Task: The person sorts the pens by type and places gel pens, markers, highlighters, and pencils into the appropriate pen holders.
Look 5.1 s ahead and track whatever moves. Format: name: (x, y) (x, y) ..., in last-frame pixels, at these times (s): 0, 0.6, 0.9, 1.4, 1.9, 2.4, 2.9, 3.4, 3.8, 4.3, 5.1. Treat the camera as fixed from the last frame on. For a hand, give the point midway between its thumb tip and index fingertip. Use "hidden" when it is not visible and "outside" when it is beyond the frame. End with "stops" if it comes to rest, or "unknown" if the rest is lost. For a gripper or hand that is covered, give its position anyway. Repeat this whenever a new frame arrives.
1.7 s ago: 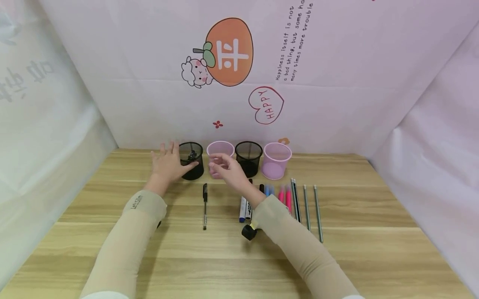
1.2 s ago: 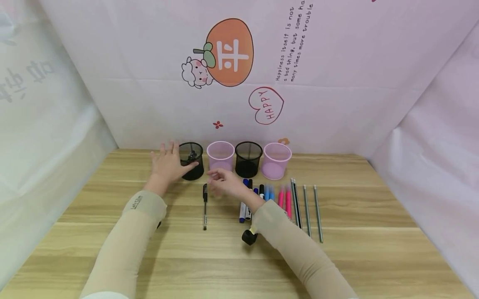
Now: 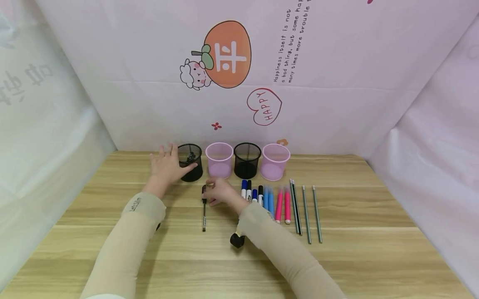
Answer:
black gel pen: (204, 208) (204, 208) (208, 208) (210, 207) (214, 204) (214, 190) (214, 170) (220, 146) (220, 140) (207, 142) (185, 158)
right hand: (208, 189) (207, 192) (208, 193) (210, 191) (213, 186) (213, 171) (217, 150) (232, 130) (234, 128) (223, 130) (214, 142)

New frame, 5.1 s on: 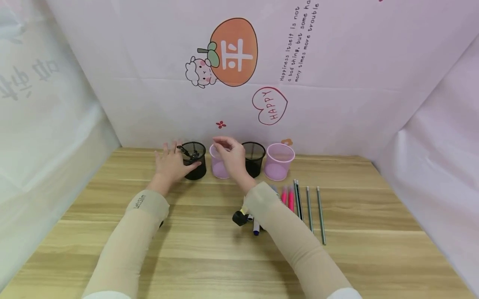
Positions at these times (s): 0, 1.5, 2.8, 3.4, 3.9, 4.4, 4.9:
right hand: (219, 141) (247, 163) (251, 177) (244, 179) (238, 181) stops

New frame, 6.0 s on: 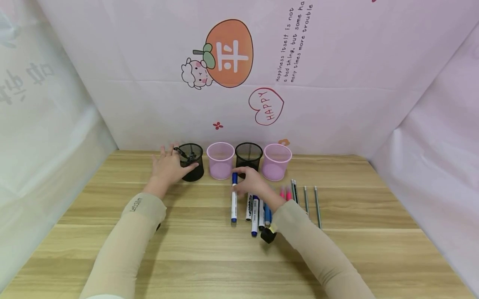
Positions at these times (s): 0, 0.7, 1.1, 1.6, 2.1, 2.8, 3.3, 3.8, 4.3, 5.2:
white marker with blue cap: (234, 197) (237, 175) (240, 160) (240, 147) (237, 144) (227, 154) stops
right hand: (236, 180) (241, 157) (246, 143) (253, 132) (251, 130) (241, 136) (239, 141) (241, 146) (245, 158) (254, 175)

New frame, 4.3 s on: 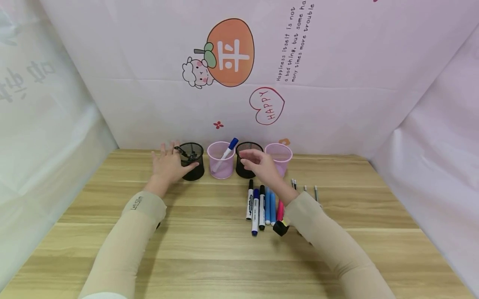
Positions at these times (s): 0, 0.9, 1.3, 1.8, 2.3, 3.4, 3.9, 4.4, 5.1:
white marker with black cap: (249, 199) (249, 199) (250, 199) (245, 199) (238, 198) (242, 199) (242, 198) (242, 191) (241, 170)
right hand: (245, 157) (254, 174) (257, 177) (251, 179) (243, 183) (240, 184) (242, 182) (242, 175) (246, 153)

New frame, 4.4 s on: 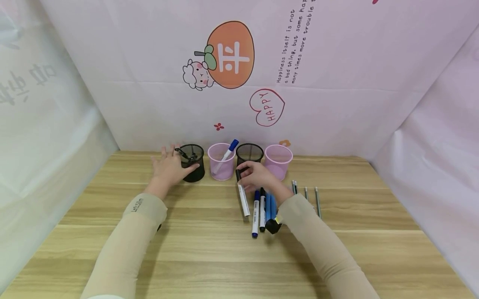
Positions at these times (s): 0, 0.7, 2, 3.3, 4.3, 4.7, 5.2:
white marker with black cap: (242, 193) (242, 172) (239, 145) (227, 156) stops
right hand: (242, 177) (247, 155) (253, 134) (249, 153) (256, 178) (260, 185) (266, 188)

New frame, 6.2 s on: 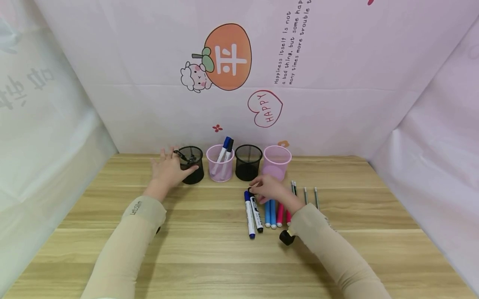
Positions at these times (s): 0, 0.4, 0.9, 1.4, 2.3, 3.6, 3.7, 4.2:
white marker with black cap and black end: (255, 210) (255, 210) (254, 206) (255, 203) (262, 193) (247, 154) (246, 152) (243, 144)
right hand: (254, 189) (253, 192) (253, 190) (254, 186) (259, 175) (255, 137) (256, 135) (260, 134)

